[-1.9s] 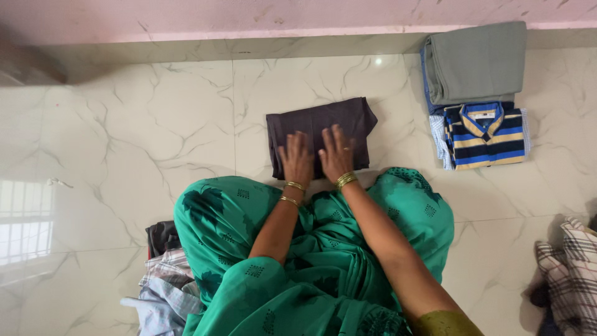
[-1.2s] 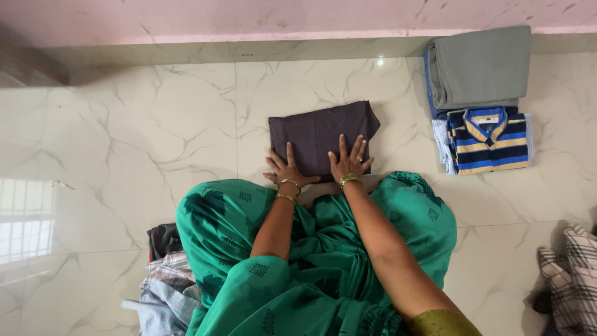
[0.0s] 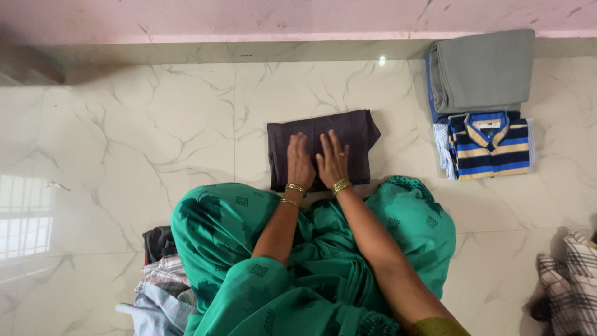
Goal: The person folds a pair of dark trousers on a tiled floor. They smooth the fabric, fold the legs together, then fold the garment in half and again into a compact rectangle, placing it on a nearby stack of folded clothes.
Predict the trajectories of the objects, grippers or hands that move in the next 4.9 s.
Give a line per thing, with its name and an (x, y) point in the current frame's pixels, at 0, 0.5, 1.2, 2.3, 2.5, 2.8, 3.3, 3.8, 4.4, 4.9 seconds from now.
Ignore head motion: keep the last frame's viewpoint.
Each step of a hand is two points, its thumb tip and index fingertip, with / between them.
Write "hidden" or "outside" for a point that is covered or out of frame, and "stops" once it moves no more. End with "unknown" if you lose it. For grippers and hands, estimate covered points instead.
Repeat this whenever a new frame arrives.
dark purple trousers: (321, 150) (321, 150) (321, 150) (321, 151) (328, 162) (322, 159) (324, 145) stops
left hand: (308, 154)/(303, 136) (324, 173)/(311, 137) (304, 153)/(274, 133) (286, 162)/(251, 144) (279, 154)/(283, 148) (250, 136)/(267, 140) (291, 144)/(275, 132) (318, 171)/(305, 146) (324, 178)/(308, 149) (313, 162)/(308, 147)
right hand: (318, 153)/(323, 134) (317, 151)/(319, 133) (335, 142)/(351, 125) (360, 157)/(375, 136) (383, 147)/(378, 142) (397, 137)/(375, 136) (356, 140)/(364, 131) (322, 154)/(326, 136) (339, 147)/(356, 131) (332, 149)/(348, 133)

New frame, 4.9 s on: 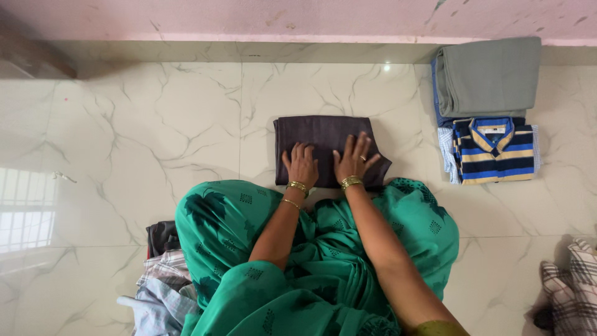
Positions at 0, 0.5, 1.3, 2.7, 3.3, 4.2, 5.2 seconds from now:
dark purple trousers: (326, 151) (326, 151) (326, 151) (330, 151) (331, 131) (355, 139) (549, 44)
left hand: (316, 163)/(311, 148) (315, 147)/(303, 127) (307, 138)/(285, 121) (297, 133)/(293, 133) (278, 145)/(272, 143) (330, 194)/(328, 175) (329, 195)/(321, 150)
right hand: (335, 151)/(352, 135) (321, 163)/(322, 144) (332, 132)/(341, 116) (365, 136)/(369, 133) (388, 153)/(385, 151) (370, 142)/(370, 140) (573, 58)/(564, 56)

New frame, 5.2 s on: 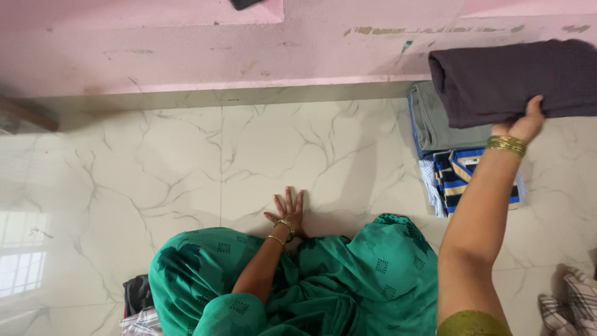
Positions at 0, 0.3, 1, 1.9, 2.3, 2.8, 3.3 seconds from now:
dark purple trousers: (513, 82) (473, 106) (471, 108) stops
left hand: (311, 237)/(301, 190) (311, 239)/(299, 190) (312, 240)/(299, 188) (285, 215)/(277, 190) (139, 326)/(102, 320) outside outside
right hand: (540, 94)/(532, 90) (459, 130)/(452, 139) (444, 139)/(470, 145) (298, 226)/(313, 184) stops

